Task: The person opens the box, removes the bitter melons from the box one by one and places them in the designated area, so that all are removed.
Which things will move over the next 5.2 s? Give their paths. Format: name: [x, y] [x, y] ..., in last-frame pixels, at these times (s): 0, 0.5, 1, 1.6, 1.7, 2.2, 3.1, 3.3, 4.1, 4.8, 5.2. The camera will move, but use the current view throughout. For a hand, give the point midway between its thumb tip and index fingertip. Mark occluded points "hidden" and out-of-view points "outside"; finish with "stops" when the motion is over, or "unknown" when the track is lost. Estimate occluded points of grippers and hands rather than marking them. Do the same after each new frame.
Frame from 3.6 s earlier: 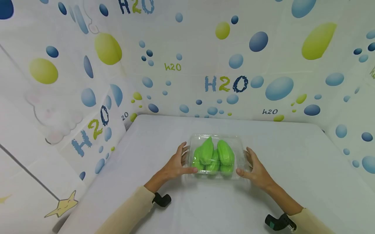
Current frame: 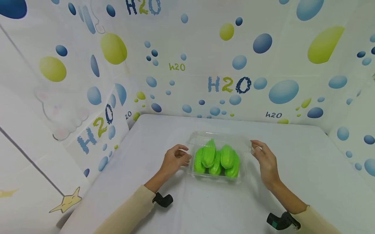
clear plastic clamshell box: [217, 160] [218, 157] [218, 156] [218, 155] [217, 155] [216, 156] [214, 156] [212, 156] [208, 155] stops
right hand: [249, 145] [250, 136] [246, 132] [241, 135] [240, 137] [237, 142] [235, 145] [233, 145] [228, 146] [233, 143] [224, 143]

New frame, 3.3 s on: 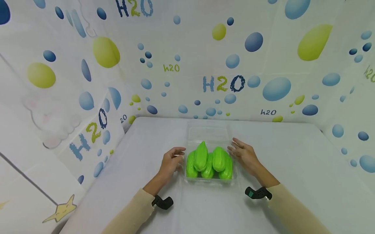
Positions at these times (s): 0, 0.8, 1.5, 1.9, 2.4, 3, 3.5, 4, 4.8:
green bitter melon: [219, 159] [219, 159] [219, 159] [219, 159] [210, 160] [210, 159] [209, 160] [208, 160] [208, 157]
right hand: [229, 144] [224, 146] [229, 143] [220, 143] [209, 148] [205, 151] [205, 152] [205, 151] [206, 148]

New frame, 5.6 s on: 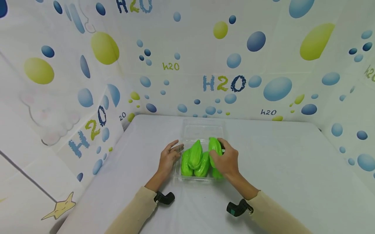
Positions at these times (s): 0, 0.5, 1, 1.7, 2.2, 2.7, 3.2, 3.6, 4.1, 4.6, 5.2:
green bitter melon: [215, 150] [220, 148] [228, 147] [235, 148] [237, 150] [239, 151] [240, 152] [240, 154] [240, 158] stops
right hand: [210, 144] [216, 141] [225, 140] [233, 140] [235, 141] [236, 143] [236, 143] [236, 145] [235, 149] [236, 151] [238, 148]

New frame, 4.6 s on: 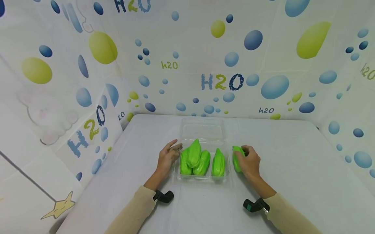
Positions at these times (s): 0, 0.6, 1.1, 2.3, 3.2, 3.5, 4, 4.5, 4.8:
right hand: [235, 149] [237, 147] [235, 143] [213, 142] [198, 145] [194, 145] [191, 145] stops

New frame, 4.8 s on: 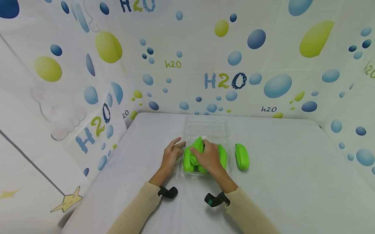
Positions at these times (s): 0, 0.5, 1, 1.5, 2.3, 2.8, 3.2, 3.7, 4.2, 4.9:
green bitter melon: [197, 151] [197, 150] [198, 149] [199, 148] [201, 147] [203, 147] [202, 148] [204, 149] [208, 149] [215, 149]
right hand: [193, 144] [192, 144] [192, 143] [193, 141] [195, 141] [196, 142] [195, 143] [198, 144] [202, 145] [208, 145]

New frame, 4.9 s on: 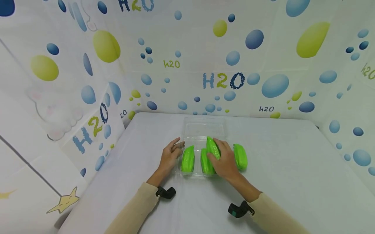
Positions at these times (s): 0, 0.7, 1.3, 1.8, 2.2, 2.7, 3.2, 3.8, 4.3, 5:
green bitter melon: [213, 149] [219, 147] [231, 144] [239, 143] [246, 144] [254, 147] [255, 151] [253, 155] stops
right hand: [206, 145] [212, 143] [225, 140] [233, 139] [240, 139] [248, 141] [250, 144] [247, 147] stops

